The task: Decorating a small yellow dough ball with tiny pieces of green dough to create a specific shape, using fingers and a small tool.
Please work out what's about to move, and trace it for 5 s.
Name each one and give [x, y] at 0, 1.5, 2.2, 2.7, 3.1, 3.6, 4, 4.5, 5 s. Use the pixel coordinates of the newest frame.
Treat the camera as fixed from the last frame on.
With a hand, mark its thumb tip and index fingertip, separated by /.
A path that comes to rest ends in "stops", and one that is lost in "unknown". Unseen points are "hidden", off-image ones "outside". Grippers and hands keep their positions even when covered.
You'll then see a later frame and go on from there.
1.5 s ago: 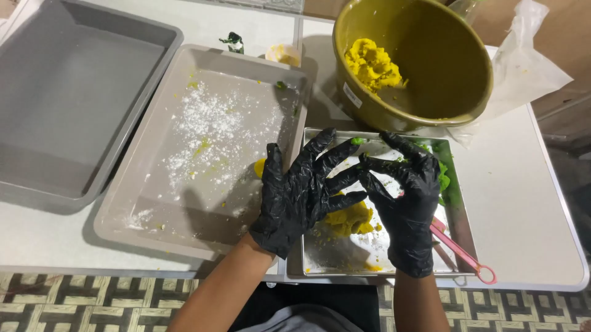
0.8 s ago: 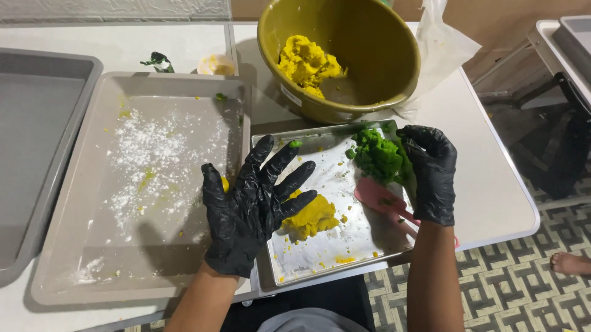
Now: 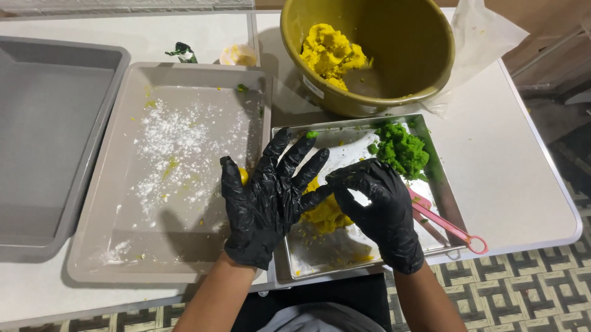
small green dough piece: [311, 135] [302, 134] [302, 135] [309, 136] [310, 137] [307, 136] [301, 135] [297, 131] [294, 130]
left hand: [229, 157]/[287, 130] [225, 160]/[280, 129] [224, 162]/[280, 132] [228, 161]/[286, 132] [229, 159]/[287, 130] [227, 160]/[283, 130] [222, 162]/[277, 132] [220, 157]/[274, 127] [220, 159]/[272, 127]
right hand: [338, 179]/[333, 178] [349, 181]/[343, 174] [448, 132]/[437, 125] [338, 189]/[336, 169] [335, 189]/[330, 174] [339, 193]/[329, 175] [335, 199]/[326, 181] [327, 205]/[323, 179] [377, 159]/[375, 141]

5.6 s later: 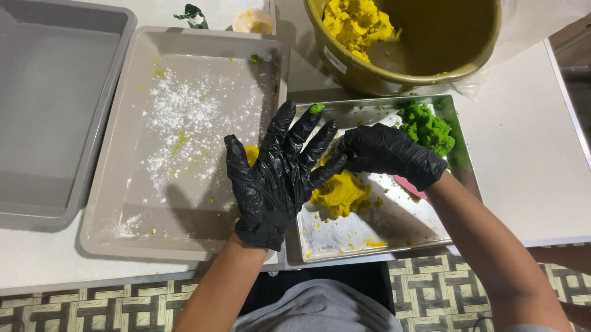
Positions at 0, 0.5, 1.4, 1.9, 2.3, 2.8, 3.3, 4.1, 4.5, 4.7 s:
right hand: [346, 164]/[340, 151] [344, 162]/[338, 143] [352, 158]/[354, 154] [355, 163]/[354, 157] [353, 164]/[354, 160] [353, 169]/[348, 164] [349, 168]/[346, 158] [361, 157]/[362, 147] [471, 127]/[473, 113] [456, 133]/[456, 111]

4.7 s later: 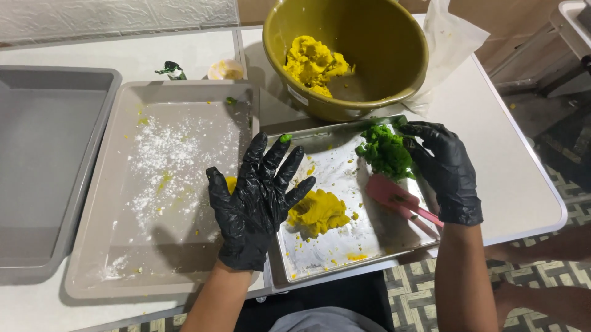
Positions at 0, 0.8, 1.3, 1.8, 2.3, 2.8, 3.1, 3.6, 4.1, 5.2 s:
small green dough piece: [285, 138] [283, 138] [284, 139] [285, 140] [284, 140] [285, 139] [282, 137] [284, 136] [282, 136] [270, 130]
left hand: [214, 168]/[262, 135] [213, 169]/[260, 136] [213, 171]/[261, 137] [216, 170]/[262, 138] [215, 170]/[262, 139] [215, 169]/[261, 137] [211, 168]/[260, 135] [214, 167]/[261, 135] [213, 168]/[260, 136] [204, 167]/[250, 131]
right hand: [407, 144]/[403, 126] [390, 137]/[392, 128] [398, 146]/[392, 129] [404, 135]/[399, 124] [408, 145]/[402, 130] [362, 174]/[360, 157] [315, 180]/[310, 172] [311, 185]/[308, 170] [321, 181]/[321, 174] [310, 180]/[305, 180]

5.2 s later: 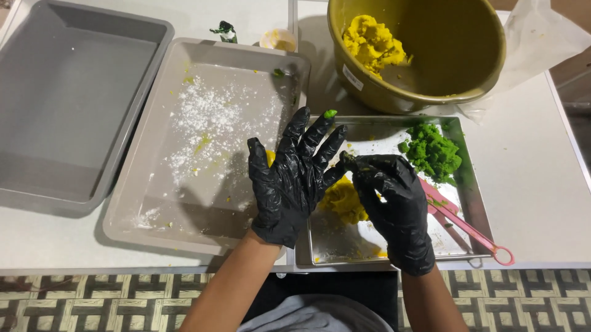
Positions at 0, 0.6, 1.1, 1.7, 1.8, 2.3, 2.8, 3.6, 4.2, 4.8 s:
small green dough piece: [330, 113] [326, 113] [336, 116] [353, 130] [363, 138] [373, 145] [377, 147] [373, 145] [368, 136] [373, 138]
left hand: [257, 140]/[306, 110] [246, 143]/[301, 110] [260, 140]/[311, 111] [272, 146]/[326, 123] [278, 147]/[334, 124] [281, 142]/[343, 123] [283, 143]/[347, 126] [282, 146]/[344, 123] stops
right hand: [361, 173]/[356, 171] [345, 186]/[343, 155] [348, 174]/[348, 166] [471, 145]/[485, 120] [502, 122]/[525, 92] [373, 154]/[372, 122] [367, 150]/[367, 133] [378, 162]/[377, 127] [373, 138]/[382, 119] [368, 137]/[377, 121]

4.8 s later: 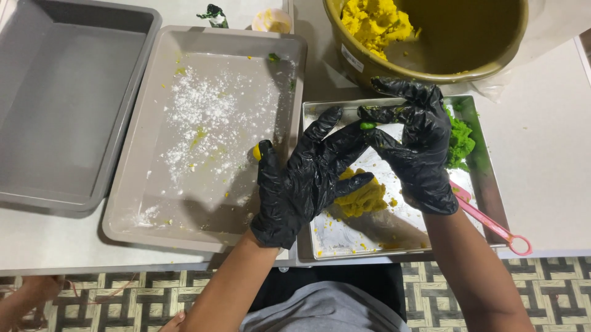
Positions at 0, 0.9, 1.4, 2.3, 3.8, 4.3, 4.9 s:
small green dough piece: [368, 125] [366, 125] [359, 129] [358, 136] hidden hidden hidden
left hand: [264, 142]/[338, 109] [263, 141]/[336, 108] [269, 143]/[338, 110] [273, 144]/[337, 114] [281, 138]/[323, 111] [348, 157]/[349, 146] [342, 149]/[341, 145]
right hand: [363, 125]/[373, 107] [366, 125]/[375, 109] [363, 122]/[372, 122] [356, 136]/[358, 125] [489, 138]/[478, 118] [346, 167]/[357, 155] [342, 159]/[352, 143]

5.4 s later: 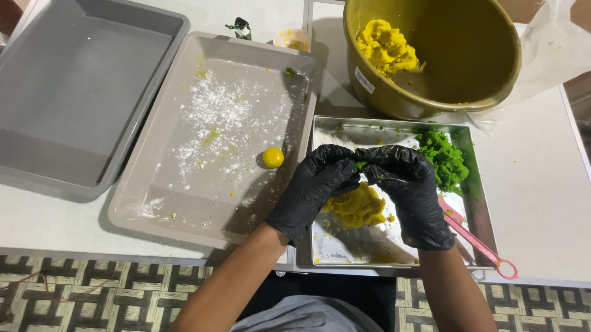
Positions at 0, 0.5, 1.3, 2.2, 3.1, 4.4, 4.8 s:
left hand: [355, 161]/[351, 157] [349, 163]/[347, 158] [348, 168]/[351, 160] [311, 144]/[351, 135] [306, 147]/[346, 136] [307, 143]/[361, 144] [305, 143]/[358, 141]
right hand: [366, 173]/[373, 156] [379, 149]/[382, 139] [384, 184]/[390, 156] [479, 173]/[518, 150] [465, 169]/[453, 157] [376, 171]/[391, 161] [387, 163]/[397, 160]

